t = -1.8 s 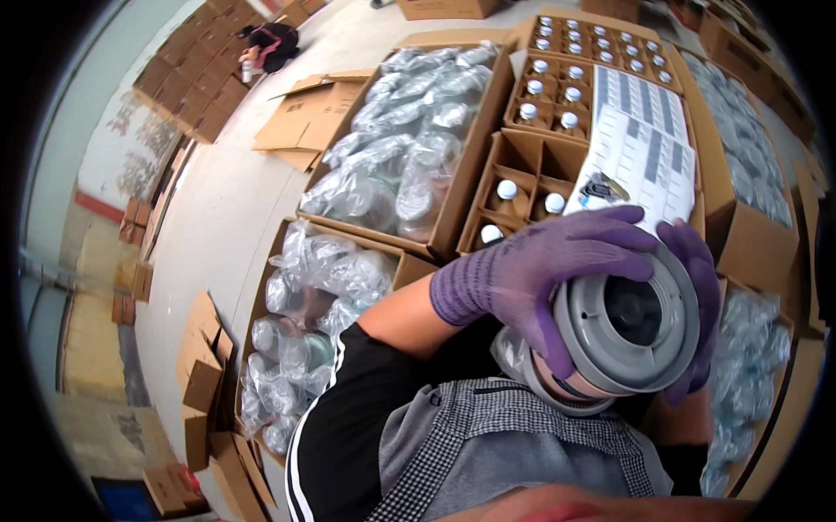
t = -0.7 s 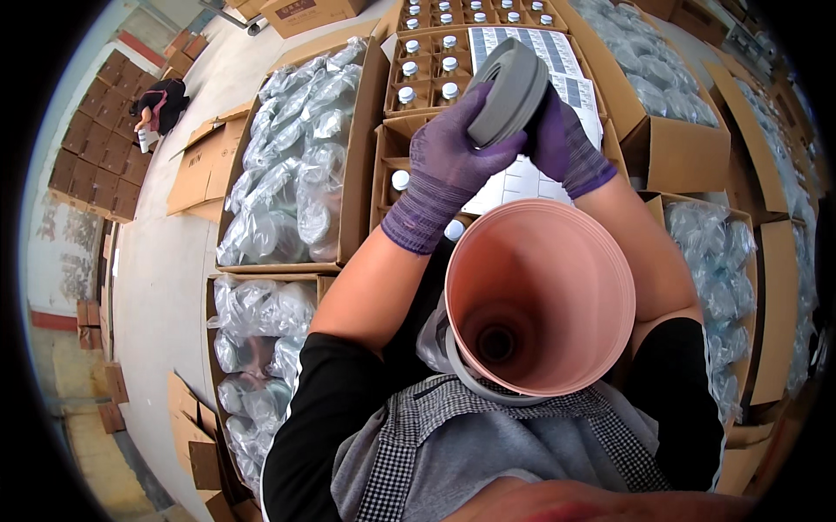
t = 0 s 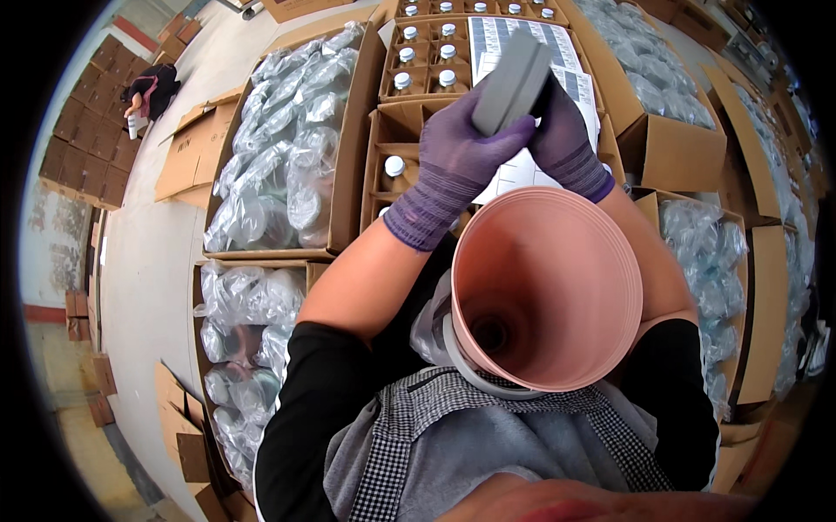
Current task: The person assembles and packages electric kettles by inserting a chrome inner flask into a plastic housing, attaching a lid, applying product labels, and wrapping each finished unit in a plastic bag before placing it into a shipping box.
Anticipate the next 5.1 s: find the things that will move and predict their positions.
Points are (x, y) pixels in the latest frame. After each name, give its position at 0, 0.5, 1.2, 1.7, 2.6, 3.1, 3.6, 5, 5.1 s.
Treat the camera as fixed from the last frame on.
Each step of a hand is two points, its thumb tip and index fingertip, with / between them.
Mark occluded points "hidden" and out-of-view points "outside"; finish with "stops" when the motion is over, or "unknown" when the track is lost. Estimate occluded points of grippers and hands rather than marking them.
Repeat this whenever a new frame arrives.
grey round screw cap: (512, 84) (536, 163) hidden hidden (566, 170) (529, 109) (400, 68) (565, 193) (559, 175)
pink plastic kettle housing: (543, 292) (543, 292) (543, 292) (543, 292) (543, 292) (543, 292) (533, 277) (550, 286) (543, 270)
chrome inner flask: (396, 174) (399, 182) (565, 127) (567, 195) (509, 239) (494, 217) (507, 211) hidden hidden
left hand: (527, 125)/(507, 93) (413, 176)/(403, 158) (507, 193)/(443, 23) (571, 321)/(500, 117) (505, 269)/(539, 177) (409, 80)/(418, 59) (345, 104)/(363, 29) (584, 292)/(567, 179) (567, 249)/(547, 167)
right hand: (501, 123)/(520, 62) (539, 161)/(562, 147) (654, 79)/(560, 38) (593, 319)/(608, 173) (586, 152)/(569, 128) (532, 112)/(527, 83) (580, 290)/(595, 247) (590, 136)/(541, 140) (585, 126)/(534, 133)

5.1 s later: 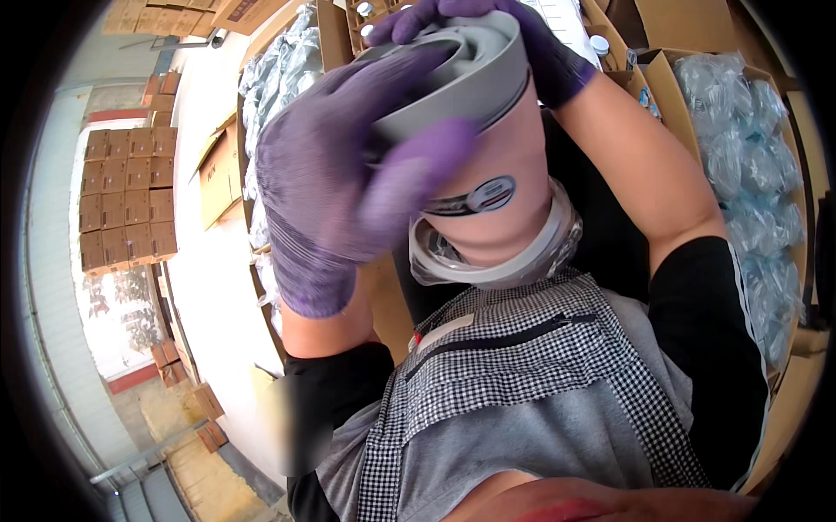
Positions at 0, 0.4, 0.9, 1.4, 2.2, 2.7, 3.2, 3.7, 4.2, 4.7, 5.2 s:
grey round screw cap: (441, 63) (413, 71) (401, 59) (391, 82) (445, 41) (444, 203) (486, 183) (538, 229) (468, 154) (438, 128) (377, 73)
pink plastic kettle housing: (481, 176) (443, 177) (411, 196) (380, 215) (439, 188) (432, 296) (464, 251) (477, 270) (463, 273) (446, 297) (441, 168)
clear plastic bag: (503, 268) (503, 268) (503, 268) (503, 268) (503, 268) (473, 313) (455, 286) (452, 295) (441, 264) (478, 283) (531, 250)
left hand: (443, 144)/(417, 63) (304, 184)/(337, 66) (401, 176)/(339, 37) (369, 114)/(339, 22) (403, 85)/(393, 22) (419, 130)/(475, 98) (472, 144)/(541, 118) (463, 145)/(549, 120) (362, 209)/(444, 163) (264, 369)/(209, 193) (375, 123)/(361, 97)
right hand: outside/(405, 36) outside outside/(453, 40) (484, 4)/(406, 31) outside/(414, 1) (539, 241)/(482, 227) (471, 204)/(472, 165) (599, 255)/(528, 254) (585, 106)/(541, 61) (651, 163)/(582, 43) (613, 102)/(600, 92)

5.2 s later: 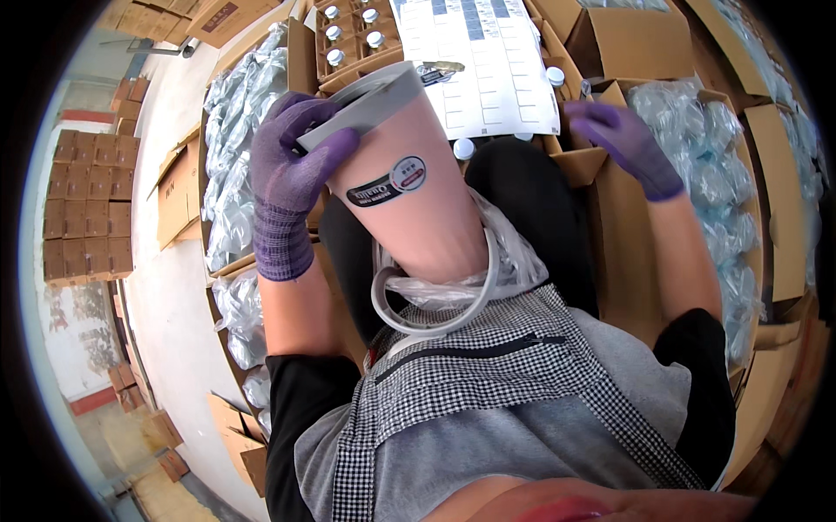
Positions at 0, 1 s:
left hand: (349, 142)/(337, 116) (374, 99)/(357, 99)
right hand: (573, 133)/(561, 123) (475, 144)/(475, 142)

